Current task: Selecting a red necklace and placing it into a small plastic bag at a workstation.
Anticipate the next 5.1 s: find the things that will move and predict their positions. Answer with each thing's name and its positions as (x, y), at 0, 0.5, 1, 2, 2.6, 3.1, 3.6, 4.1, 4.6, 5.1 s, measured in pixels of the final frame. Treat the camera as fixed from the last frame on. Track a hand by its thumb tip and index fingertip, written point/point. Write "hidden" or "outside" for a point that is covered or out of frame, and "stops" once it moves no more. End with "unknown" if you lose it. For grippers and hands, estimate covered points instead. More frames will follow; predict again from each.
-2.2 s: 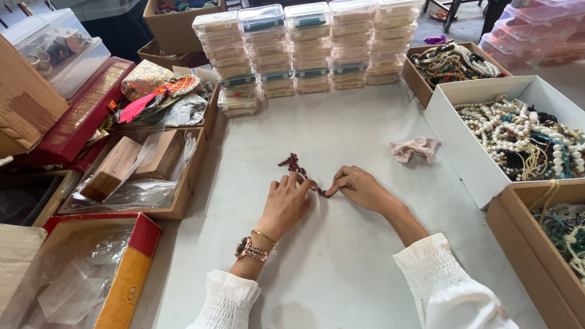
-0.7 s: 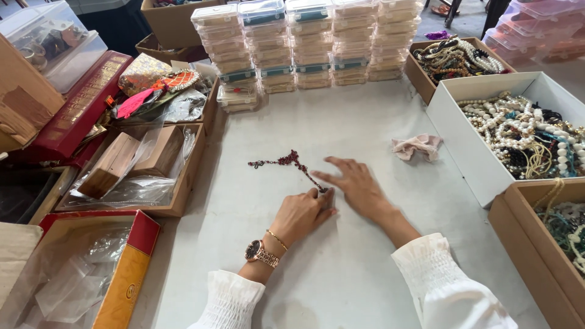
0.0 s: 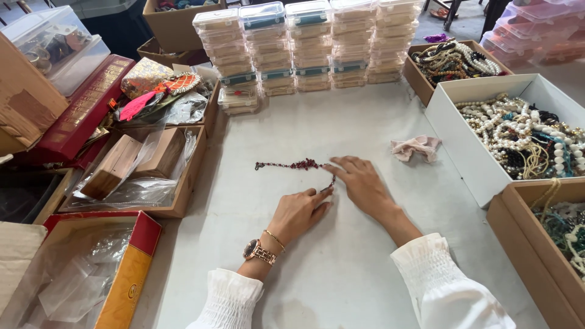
red beaded necklace: (305, 164) (324, 162) (326, 239) (309, 223) (307, 191) (327, 176) (323, 173) (333, 173) (330, 163) (343, 187)
left hand: (327, 205)/(331, 192) (332, 209)/(326, 190) (320, 210)/(325, 193) (303, 222)/(303, 176) (297, 190)/(294, 183) (321, 172)/(329, 165) (294, 161)/(296, 160) (341, 155)/(346, 149) (341, 217)/(332, 187) (346, 225)/(327, 187)
right hand: (348, 179)/(331, 169) (354, 176)/(345, 169) (335, 220)/(325, 227) (333, 194)/(328, 190) (331, 196)/(328, 193) (331, 196)/(328, 193) (329, 198)/(326, 193) (332, 193)/(327, 190) (351, 181)/(328, 168) (346, 178)/(350, 177)

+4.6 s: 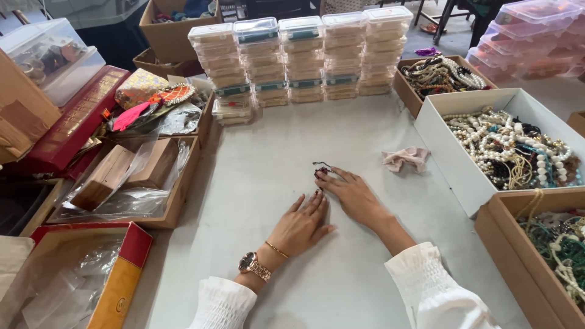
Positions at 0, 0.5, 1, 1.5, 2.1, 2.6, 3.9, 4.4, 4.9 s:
red beaded necklace: (321, 174) (333, 198) (332, 216) (332, 208) (318, 208) (314, 203) (324, 195) (315, 201) (316, 203)
left hand: (332, 228)/(323, 198) (337, 235)/(318, 197) (336, 238)/(319, 196) (336, 229)/(326, 208) (299, 223)/(292, 224) (291, 196)/(287, 189) (339, 241)/(324, 194) (360, 267)/(359, 218) (318, 230)/(320, 231)
right hand: (341, 191)/(319, 179) (336, 189)/(341, 187) (339, 218)/(336, 220) (326, 198)/(319, 192) (326, 204)/(321, 199) (325, 204)/(321, 200) (372, 211)/(374, 200) (337, 184)/(326, 179) (338, 200)/(323, 199)

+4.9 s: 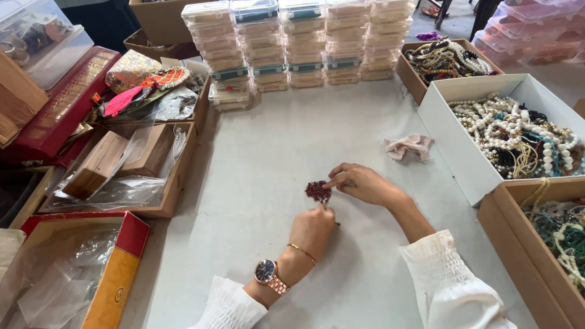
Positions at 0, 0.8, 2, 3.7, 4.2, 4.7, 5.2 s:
left hand: (319, 219)/(321, 220) (302, 201)/(303, 204) (290, 192)/(300, 187) unknown
right hand: (340, 189)/(325, 187) (336, 192)/(326, 188) (336, 190)/(324, 187) (331, 180)/(327, 166) (329, 180)/(325, 166) (329, 179)/(327, 166) (319, 178)/(313, 164)

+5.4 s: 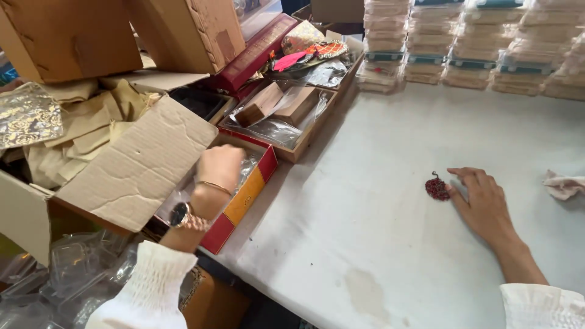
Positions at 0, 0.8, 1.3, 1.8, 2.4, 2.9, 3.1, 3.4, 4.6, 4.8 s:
red beaded necklace: (438, 189) (438, 189) (438, 189) (438, 189) (438, 189) (438, 189) (438, 189) (450, 191) (459, 183) (451, 183)
small clear plastic bag: hidden (377, 101) (433, 165) (441, 175) (442, 177) (434, 171) (435, 171) (434, 171) (435, 179) (435, 181)
left hand: (235, 164)/(236, 168) (368, 110)/(358, 112) (435, 175)/(422, 173) (445, 193)/(445, 159) (444, 197)/(447, 159) (442, 186)/(438, 151) (442, 185)/(437, 151) (441, 186)/(436, 152) (440, 195)/(441, 162) (440, 197)/(441, 166)
right hand: (449, 187)/(451, 171) (447, 184)/(451, 171) (458, 183)/(462, 170) (456, 193)/(454, 186) (456, 191)/(452, 183) (428, 201)/(443, 179) (450, 189)/(463, 172) (437, 201)/(454, 173) (462, 187)/(464, 175) (455, 189)/(455, 176)

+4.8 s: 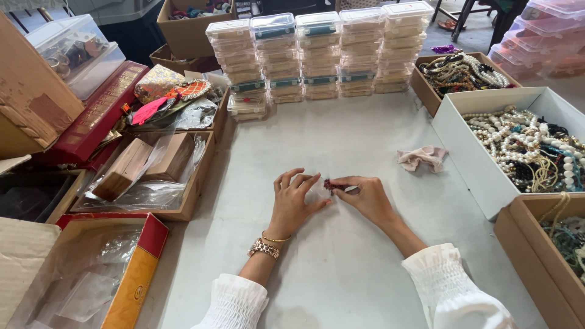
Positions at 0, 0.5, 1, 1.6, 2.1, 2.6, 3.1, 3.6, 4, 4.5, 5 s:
red beaded necklace: (332, 186) (328, 193) (327, 195) (322, 195) (322, 195) (317, 195) (310, 187) (332, 184) (319, 187) stops
small clear plastic bag: (319, 189) (320, 193) (320, 193) (322, 193) (322, 193) (321, 190) (309, 174) (335, 177) (319, 178) (319, 181) (319, 186)
left hand: (328, 202)/(318, 175) (332, 208)/(322, 181) (332, 211)/(321, 182) (332, 209)/(321, 181) (333, 210)/(321, 180) (331, 204)/(319, 177) (319, 179)/(304, 159) (328, 188)/(324, 177) (332, 193)/(328, 184) (326, 189)/(323, 181) (326, 192)/(309, 176)
right hand: (336, 190)/(332, 179) (331, 193)/(334, 177) (337, 200)/(339, 193) (338, 188)/(332, 182) (335, 198)/(333, 193) (350, 181)/(341, 174) (318, 206)/(320, 177) (342, 182)/(338, 167) (334, 182)/(333, 175) (333, 186)/(332, 178) (331, 188)/(331, 182)

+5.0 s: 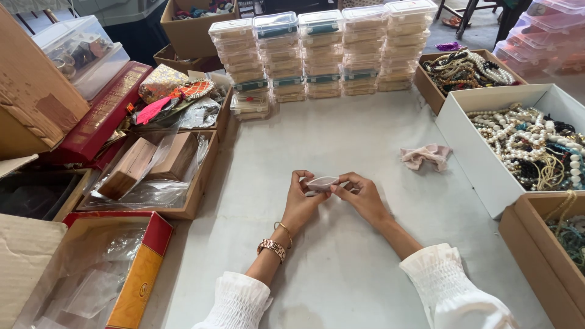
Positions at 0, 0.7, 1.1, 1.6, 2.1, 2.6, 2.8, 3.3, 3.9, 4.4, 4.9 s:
red beaded necklace: (322, 189) (334, 187) (334, 188) (334, 193) (332, 193) (330, 185) (332, 186) (334, 182) (331, 184) (331, 185) (330, 192)
small clear plastic bag: (322, 185) (331, 177) (330, 179) (332, 182) (331, 186) (328, 176) (330, 180) (333, 180) (330, 182) (331, 184) (330, 189)
left hand: (328, 191)/(312, 175) (326, 187)/(318, 174) (327, 185)/(324, 180) (326, 188)/(318, 169) (324, 184)/(323, 184) (323, 182)/(323, 179) (324, 183)/(324, 179) (330, 190)/(325, 180) (328, 186)/(324, 180) (325, 185)/(325, 182) (326, 189)/(320, 184)
right hand: (334, 186)/(334, 181) (339, 181)/(337, 182) (341, 179)/(339, 180) (337, 182)/(335, 182) (337, 181)/(334, 181) (341, 180)/(336, 175) (343, 180)/(338, 176) (347, 175)/(342, 173) (338, 181)/(336, 178) stops

